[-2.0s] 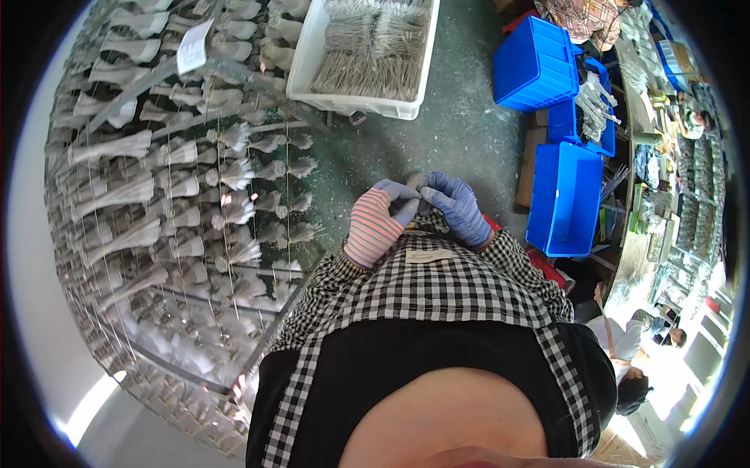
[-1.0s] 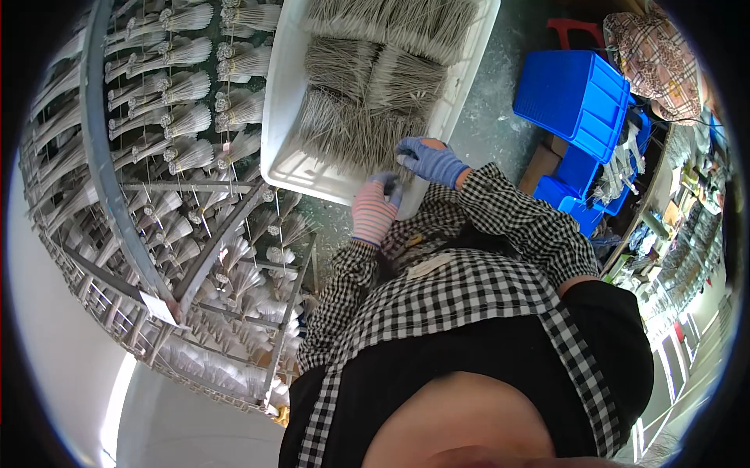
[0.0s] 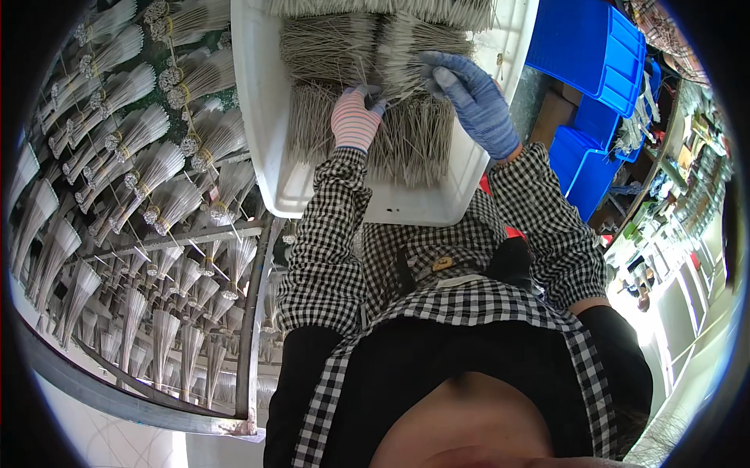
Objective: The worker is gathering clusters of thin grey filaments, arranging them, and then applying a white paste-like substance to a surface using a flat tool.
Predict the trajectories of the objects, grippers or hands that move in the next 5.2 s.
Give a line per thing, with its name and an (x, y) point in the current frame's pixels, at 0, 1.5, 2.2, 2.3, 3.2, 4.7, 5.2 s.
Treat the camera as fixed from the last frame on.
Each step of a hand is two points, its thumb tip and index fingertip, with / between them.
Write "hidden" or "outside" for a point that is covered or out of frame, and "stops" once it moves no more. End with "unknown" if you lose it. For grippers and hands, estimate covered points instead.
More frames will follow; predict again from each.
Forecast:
bundle of grey filaments: (416, 56) (431, 53) (431, 53) (431, 53) (479, 47) (475, 75) (481, 75)
left hand: (380, 101)/(371, 89) (367, 130)/(343, 108) (358, 91)/(307, 85) (367, 91)/(312, 84) (556, 65)/(556, 24) (559, 104)/(553, 53) (564, 109)/(555, 60)
right hand: (437, 75)/(426, 62) (429, 114)/(469, 105) (438, 103)/(475, 94) (454, 103)/(485, 94) (543, 69)/(518, 53) (539, 94)/(514, 76) (544, 90)/(513, 76)

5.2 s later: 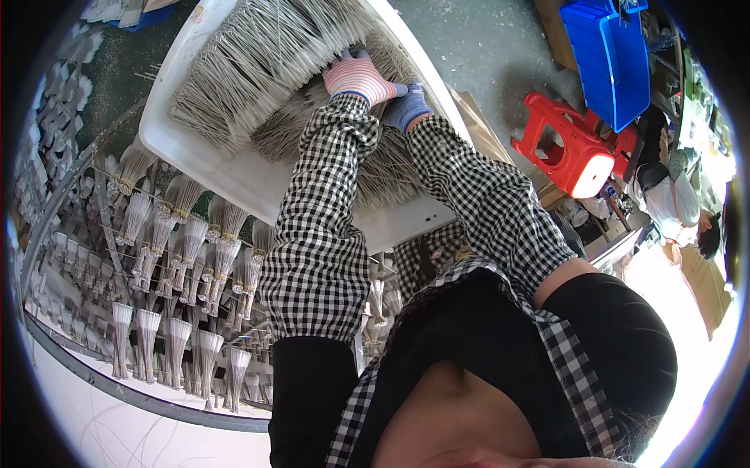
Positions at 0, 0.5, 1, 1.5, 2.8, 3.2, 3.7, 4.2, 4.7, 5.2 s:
bundle of grey filaments: (386, 67) (436, 45) (370, 117) (389, 113) (538, 456) outside outside outside outside (595, 437)
white plastic crate: (299, 117) (342, 67) (341, 99) (350, 91) (524, 448) stops
left hand: (402, 92)/(357, 50) (472, 71)/(429, 15) (447, 84)/(438, 54) (486, 103)/(456, 52) outside outside outside outside unknown
right hand: (400, 67)/(371, 77) (433, 57)/(422, 49) (398, 83)/(389, 76) (424, 97)/(417, 91) (603, 463)/outside outside outside outside outside (630, 448)/outside

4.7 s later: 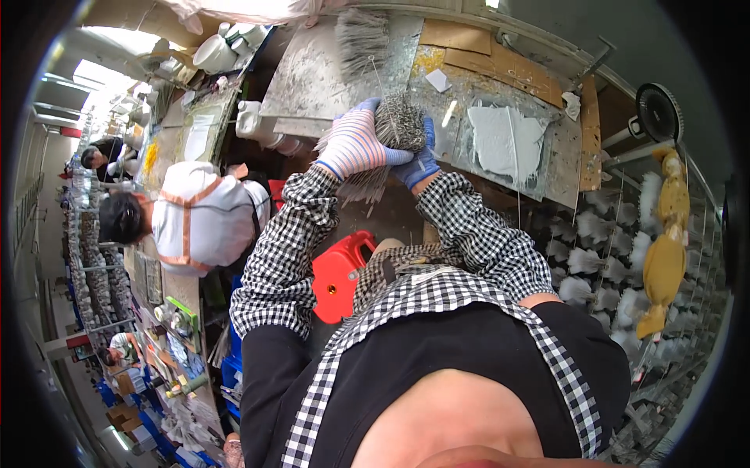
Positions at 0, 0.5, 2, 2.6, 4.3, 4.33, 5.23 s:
bundle of grey filaments: (396, 126) (397, 79) (358, 75) (353, 69) (356, 82) stops
left hand: (405, 154)/(379, 97) (396, 108)/(388, 71) (360, 131)/(377, 94) (362, 124)/(376, 91) (419, 290)/(415, 291) (420, 289)/(415, 291) (354, 322)/(352, 321)
right hand: (424, 111)/(394, 99) (417, 95)/(397, 81) (387, 99)/(389, 103) (393, 97)/(393, 96) (403, 174)/(401, 177) (398, 175)/(397, 178) (281, 296)/(287, 297)

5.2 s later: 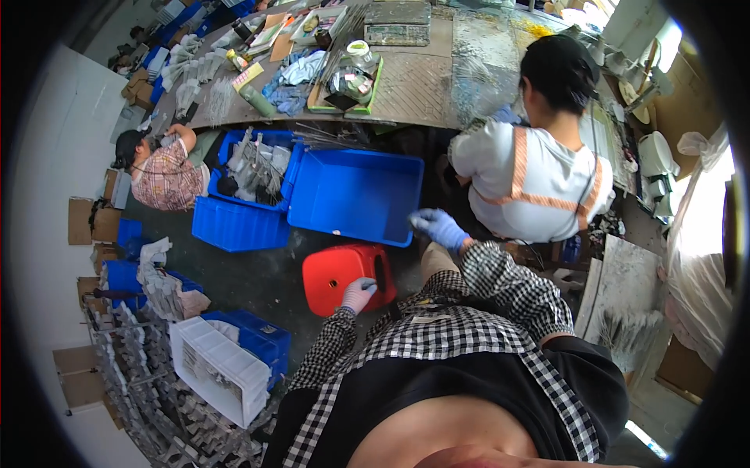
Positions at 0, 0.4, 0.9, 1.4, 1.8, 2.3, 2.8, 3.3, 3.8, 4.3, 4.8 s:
translucent squeeze bottle: hidden hidden hidden hidden hidden (457, 3) (407, 73) (506, 234) (559, 348) (559, 381) (560, 393)
left hand: (374, 281)/(372, 276) (404, 170)/(402, 164) (398, 93)/(390, 82) (405, 105)/(393, 93) (398, 110)/(387, 97) (404, 101)/(392, 86) (391, 200)/(390, 196) (463, 216)/(470, 225) (514, 328)/(528, 316) (515, 354)/(535, 345) (523, 367)/(542, 352)
right hand: (412, 214)/(408, 217) (395, 55)/(398, 53) (473, 32)/(495, 40) (517, 13)/(546, 20) (500, 24)/(523, 26) (447, 15)/(461, 13) (369, 118)/(393, 96) (461, 227)/(497, 221) (527, 362)/(539, 361) (530, 421)/(538, 424) (543, 425)/(550, 420)

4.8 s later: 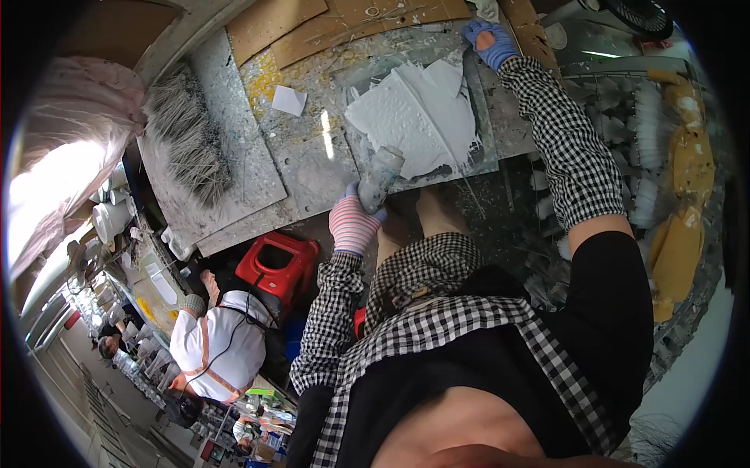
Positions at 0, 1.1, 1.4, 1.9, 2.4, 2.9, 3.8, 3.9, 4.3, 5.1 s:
translucent squeeze bottle: (379, 178) (418, 156) (387, 150) (392, 152) (382, 143) (341, 172) (303, 202) stops
putty knife: (452, 67) (463, 128) (450, 139) (461, 147) (461, 174) (441, 173) (428, 125) (420, 121) (463, 160) (426, 134)
thin paste-coated rod: (437, 132) (437, 132) (437, 132) (437, 132) (437, 132) (437, 132) (437, 132) (437, 132) (428, 139) (414, 156)
left hand: (384, 211)/(358, 183) (377, 182)/(364, 153) (363, 168)/(351, 138) (364, 168)/(355, 139) (371, 169)/(354, 137) (339, 169)/(331, 153) (453, 223)/(449, 206) (473, 215)/(463, 196) (471, 197)/(474, 187) (421, 224)/(428, 222)
right hand: (477, 38)/(466, 26) (473, 143)/(480, 138) (462, 139)/(459, 149) (464, 154)/(468, 162) (466, 193)/(471, 196) (450, 193)/(453, 194) (455, 133)/(462, 137) (455, 123)/(465, 125) (503, 170)/(512, 161) (460, 126)/(464, 124)

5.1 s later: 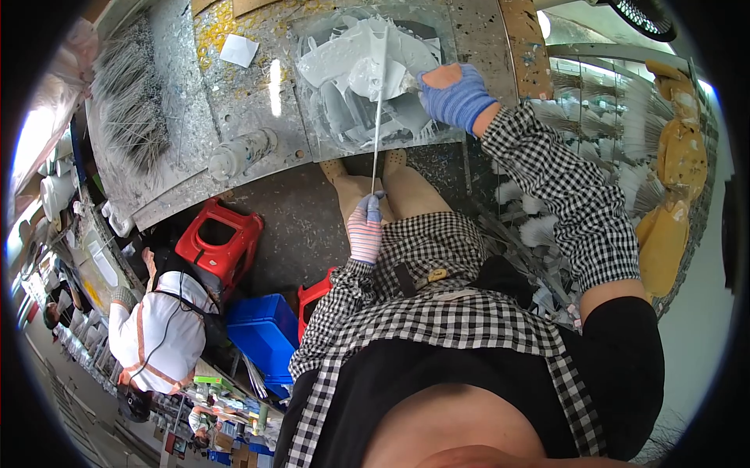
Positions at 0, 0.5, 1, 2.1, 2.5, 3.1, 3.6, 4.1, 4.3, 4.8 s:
putty knife: (401, 82) (447, 104) (466, 85) (414, 58) (391, 48) (420, 48) (460, 82) (451, 118) (422, 130) (457, 111)
thin paste-coated rod: (380, 111) (374, 106) (378, 100) (340, 102) (349, 121) (362, 118) (364, 139) (367, 137) (367, 142) (373, 144)
left hand: (376, 198)/(384, 196) (361, 187)/(363, 182) (359, 199)/(361, 195) (364, 194)/(367, 191) (365, 204)/(367, 198) (369, 201)/(372, 198) (368, 210)/(369, 203) (362, 201)/(363, 195) (359, 202)/(361, 196) (353, 195)/(352, 189)
right hand: (430, 92)/(434, 90) (476, 124)/(479, 116) (492, 105)/(498, 98) outside (426, 39)/(432, 32) (453, 40)/(442, 30) (491, 86)/(489, 78) (477, 132)/(479, 119) (450, 153)/(456, 142) (475, 125)/(481, 119)

